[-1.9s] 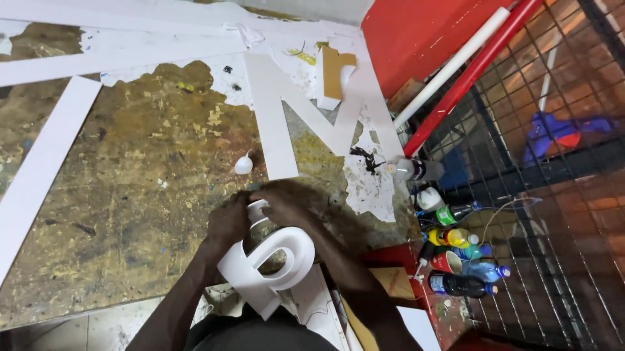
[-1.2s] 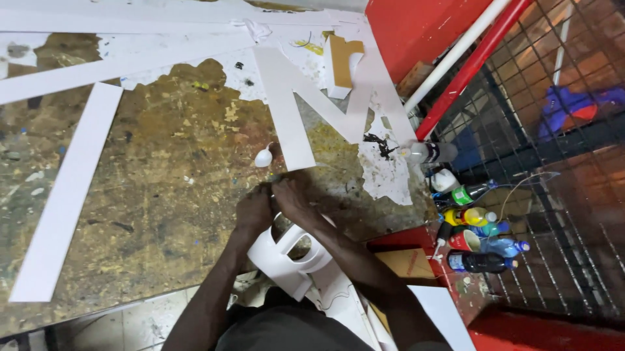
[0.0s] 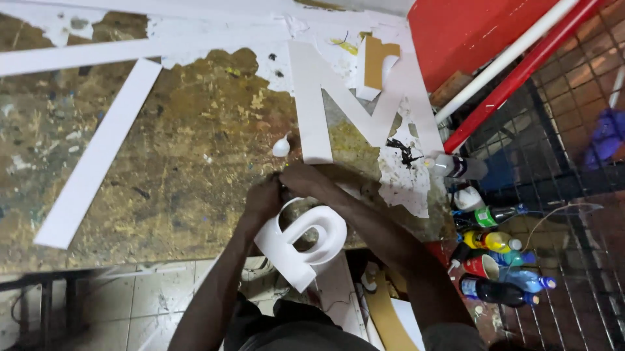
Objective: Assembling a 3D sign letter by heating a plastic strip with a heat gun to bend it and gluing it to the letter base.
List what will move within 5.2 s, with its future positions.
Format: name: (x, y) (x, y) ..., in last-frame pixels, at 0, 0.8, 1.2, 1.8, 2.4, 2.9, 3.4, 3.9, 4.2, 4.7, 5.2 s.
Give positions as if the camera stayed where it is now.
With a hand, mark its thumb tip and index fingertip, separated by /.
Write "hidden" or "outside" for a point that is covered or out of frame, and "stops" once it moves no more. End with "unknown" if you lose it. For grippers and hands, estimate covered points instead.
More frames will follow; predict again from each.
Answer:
white 3D letter a: (298, 240) (299, 238) (302, 233) (300, 235) (302, 230) (300, 225) (301, 207) (298, 211) (299, 220) (293, 222) (294, 224)
small white glue bottle: (281, 147) (281, 147) (281, 147) (281, 147) (281, 147) (281, 147) (281, 147) (281, 147) (301, 144) (324, 182) (308, 186)
long flexible white plastic strip: hidden hidden hidden hidden hidden hidden hidden hidden hidden (160, 319) (242, 222)
left hand: (284, 193)/(281, 177) (278, 197)/(278, 178) (278, 196)/(277, 183) (283, 189)/(285, 181) (283, 193)/(280, 176) (283, 193)/(279, 177) (280, 196)/(281, 185) (280, 187)/(279, 174) (279, 193)/(274, 183) (271, 193)/(278, 179) (267, 192)/(280, 181)
right hand: (291, 190)/(285, 182) (286, 186)/(285, 188) (287, 189)/(292, 187) (284, 194)/(279, 186) (294, 190)/(288, 181) (294, 191)/(288, 177) (301, 169)/(303, 163) (272, 155)/(275, 127) (294, 145)/(302, 123) (324, 179)/(328, 178) (299, 187)/(303, 178)

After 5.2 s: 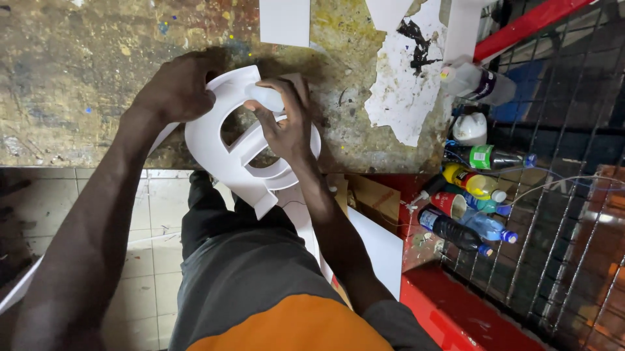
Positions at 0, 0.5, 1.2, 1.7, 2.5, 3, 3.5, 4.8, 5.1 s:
white 3D letter a: (244, 144) (243, 144) (247, 146) (247, 147) (258, 151) (256, 149) (233, 150) (222, 151) (212, 145)
small white glue bottle: (267, 98) (259, 100) (262, 102) (299, 101) (254, 39) (233, 33) stops
long flexible white plastic strip: (164, 135) (165, 133) (40, 257) (50, 272) (94, 247) (78, 278) (83, 165) (40, 142) (35, 133)
left hand: (203, 93)/(228, 74) (205, 93)/(226, 82) (208, 94)/(224, 83) (222, 90)/(228, 76) (234, 98)/(237, 71) (230, 97)/(234, 70) (229, 87)/(238, 68) (216, 89)/(223, 78) (194, 89)/(211, 72)
right hand: (250, 101)/(257, 86) (241, 106)/(246, 88) (243, 101)/(252, 88) (294, 95)/(302, 97) (242, 46)/(254, 19) (258, 124)/(254, 72) (258, 116)/(256, 84) (241, 114)/(230, 86) (232, 110)/(248, 72)

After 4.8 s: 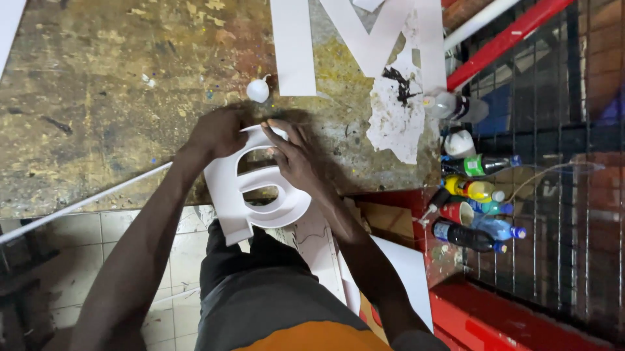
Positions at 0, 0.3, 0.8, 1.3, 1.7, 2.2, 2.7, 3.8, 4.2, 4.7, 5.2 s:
white 3D letter a: (254, 182) (246, 178) (212, 168) (216, 161) (222, 154) (223, 158) (223, 168) (217, 175) (220, 175) (223, 174) (227, 177)
long flexible white plastic strip: (112, 190) (110, 182) (93, 133) (120, 123) (131, 123) (126, 127) (118, 132) (86, 143) (77, 149) (66, 156) (63, 163)
left hand: (245, 134)/(249, 126) (228, 136)/(240, 123) (210, 119)/(225, 108) (206, 125)/(223, 111) (203, 126)/(222, 115) (205, 133)/(225, 115) (211, 129)/(224, 119) (214, 126)/(225, 112) (213, 125)/(222, 110) (218, 124)/(224, 109) (221, 128)/(226, 111)
right hand: (270, 149)/(260, 128) (262, 147)/(273, 117) (261, 139)/(263, 128) (254, 128)/(258, 127) (257, 115)/(252, 107) (257, 116)/(248, 114) (253, 127)/(245, 109) (248, 123)/(247, 107) (248, 122)/(251, 109) (226, 128)/(233, 106) (241, 113)/(240, 119)

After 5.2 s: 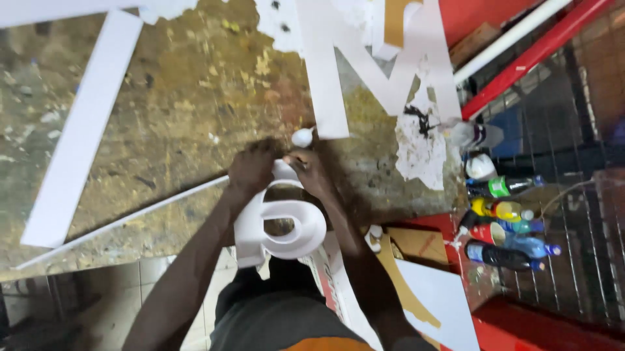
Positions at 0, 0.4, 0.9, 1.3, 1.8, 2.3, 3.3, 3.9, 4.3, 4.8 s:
white 3D letter a: (277, 213) (276, 213) (283, 212) (280, 210) (282, 211) (276, 213) (265, 217) (271, 210) (270, 208) (268, 216)
long flexible white plastic strip: (146, 211) (148, 210) (151, 211) (152, 207) (151, 205) (131, 207) (153, 241) (172, 214) (171, 207) (167, 212)
left hand: (271, 170)/(273, 155) (275, 171)/(277, 152) (274, 169)/(277, 155) (274, 167)/(278, 154) (273, 166)/(278, 155) (245, 175)/(245, 158) (246, 177)/(250, 160) (254, 171)/(260, 163) (255, 174)/(267, 164) (256, 173)/(265, 167)

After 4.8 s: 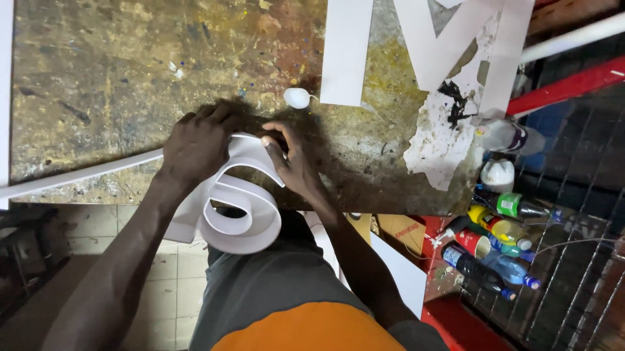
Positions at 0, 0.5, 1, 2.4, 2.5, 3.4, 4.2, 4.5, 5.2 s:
white 3D letter a: (230, 193) (230, 194) (228, 195) (232, 198) (232, 194) (220, 202) (218, 198) stops
small white glue bottle: (297, 98) (297, 98) (297, 98) (297, 98) (297, 98) (293, 183) (258, 174) (255, 175) (262, 181)
long flexible white plastic strip: (98, 169) (104, 173) (96, 181) (65, 184) (63, 180) (37, 195) (34, 162) stops
left hand: (226, 135)/(240, 127) (230, 139)/(239, 129) (252, 141)/(249, 126) (255, 135)/(255, 121) (252, 134)/(253, 121) (249, 153)/(237, 135) (250, 145)/(235, 133) (252, 141)/(239, 116) (249, 140)/(245, 117)
right hand: (267, 137)/(264, 121) (266, 137)/(268, 127) (272, 126)/(266, 123) (267, 140)/(271, 134) (269, 143)/(279, 141) (277, 185)/(299, 177) (236, 174)/(252, 166) (233, 174)/(249, 166) (244, 175)/(255, 171)

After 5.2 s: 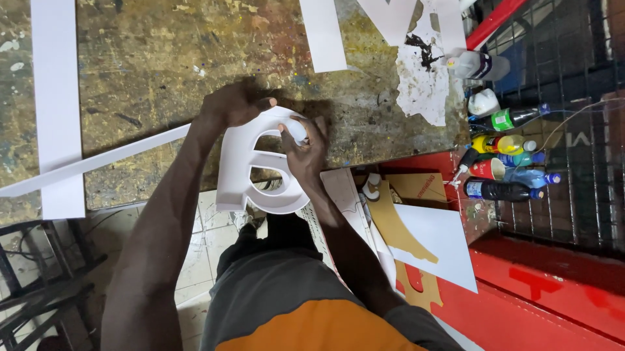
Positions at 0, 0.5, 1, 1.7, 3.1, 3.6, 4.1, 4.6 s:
white 3D letter a: (260, 163) (258, 162) (258, 162) (259, 163) (273, 162) (298, 149) (286, 146) (263, 151)
small white glue bottle: (295, 130) (299, 129) (283, 127) (282, 131) (296, 65) stops
long flexible white plastic strip: (112, 156) (113, 161) (116, 164) (122, 164) (144, 160) (194, 146) (203, 105) (155, 76)
left hand: (275, 100)/(264, 94) (278, 103)/(259, 96) (278, 103)/(255, 97) (275, 105)/(269, 98) (281, 100)/(267, 100) (313, 88)/(308, 86) (322, 87)/(322, 77) (250, 101)/(249, 84)
right hand: (279, 126)/(288, 120) (285, 124)/(295, 122) (266, 131)/(277, 119) (259, 135)/(271, 120) (278, 108)/(278, 104) (315, 96)/(310, 93) (309, 100)/(303, 99) (303, 107)/(295, 104)

